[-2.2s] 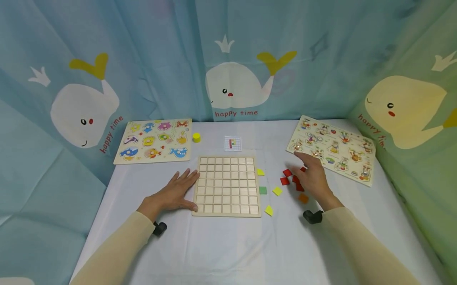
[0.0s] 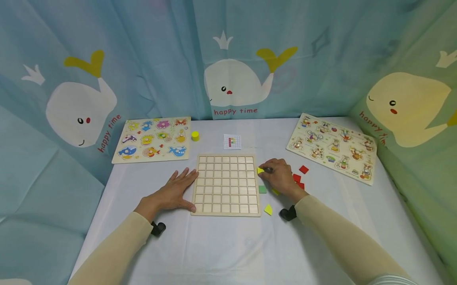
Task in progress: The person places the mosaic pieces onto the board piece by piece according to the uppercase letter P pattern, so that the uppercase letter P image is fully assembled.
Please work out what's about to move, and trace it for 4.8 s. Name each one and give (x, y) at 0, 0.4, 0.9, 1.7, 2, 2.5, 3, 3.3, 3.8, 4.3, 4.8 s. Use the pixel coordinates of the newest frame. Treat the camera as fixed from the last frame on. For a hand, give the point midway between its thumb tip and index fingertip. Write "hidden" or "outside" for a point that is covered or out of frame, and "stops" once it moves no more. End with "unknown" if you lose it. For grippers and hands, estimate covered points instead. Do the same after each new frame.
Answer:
yellow mosaic piece: (260, 170) (265, 164) (257, 156) (245, 154) (239, 158) (235, 162) (233, 165) stops
right hand: (268, 171) (273, 165) (266, 156) (253, 155) (247, 159) (243, 163) (242, 165) stops

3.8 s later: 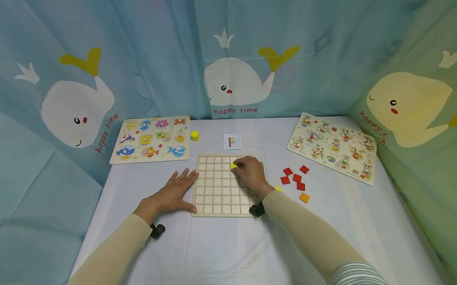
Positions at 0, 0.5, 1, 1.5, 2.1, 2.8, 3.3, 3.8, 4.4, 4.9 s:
orange square tile: (304, 198) (304, 198) (304, 198) (304, 198) (304, 198) (304, 198) (304, 198) (303, 197) (303, 196) (290, 177)
right hand: (242, 167) (242, 167) (243, 167) (250, 161) (283, 170) (318, 185) (315, 199) (315, 199) (314, 198) (301, 178)

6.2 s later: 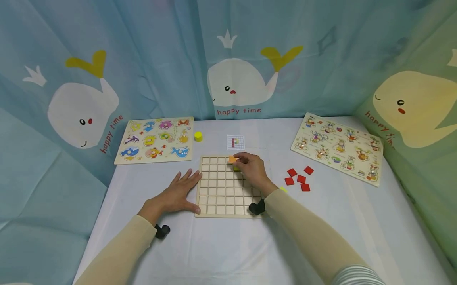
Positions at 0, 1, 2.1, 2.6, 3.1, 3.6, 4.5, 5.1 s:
right hand: (242, 160) (239, 166) (239, 167) (239, 167) (239, 168) (239, 167) (274, 157) (314, 173)

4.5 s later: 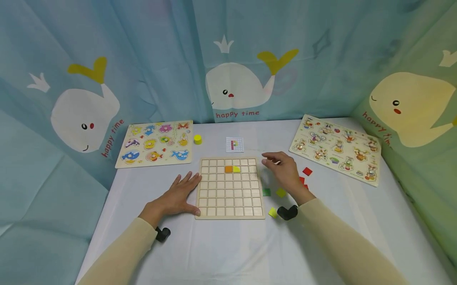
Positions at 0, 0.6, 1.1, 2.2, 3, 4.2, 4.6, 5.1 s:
red square tile: (306, 187) (306, 187) (304, 188) (306, 183) (270, 165) (222, 165) (221, 167) (220, 169)
right hand: (272, 158) (312, 173) (315, 187) (317, 185) (281, 166) (231, 165) (230, 168) (229, 169)

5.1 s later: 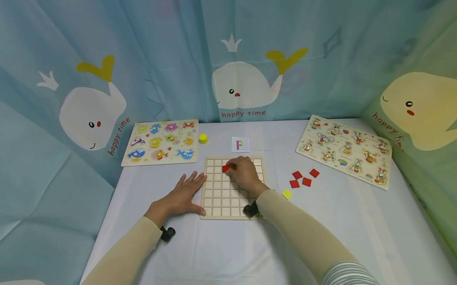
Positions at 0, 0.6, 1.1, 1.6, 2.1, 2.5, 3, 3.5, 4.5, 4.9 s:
red square tile: (306, 182) (306, 182) (306, 182) (306, 182) (306, 182) (306, 182) (307, 183) (312, 176) (255, 166) (233, 169)
right hand: (235, 169) (235, 169) (241, 162) (257, 160) (301, 166) (318, 179) (318, 185) (322, 177) (266, 166) (244, 169)

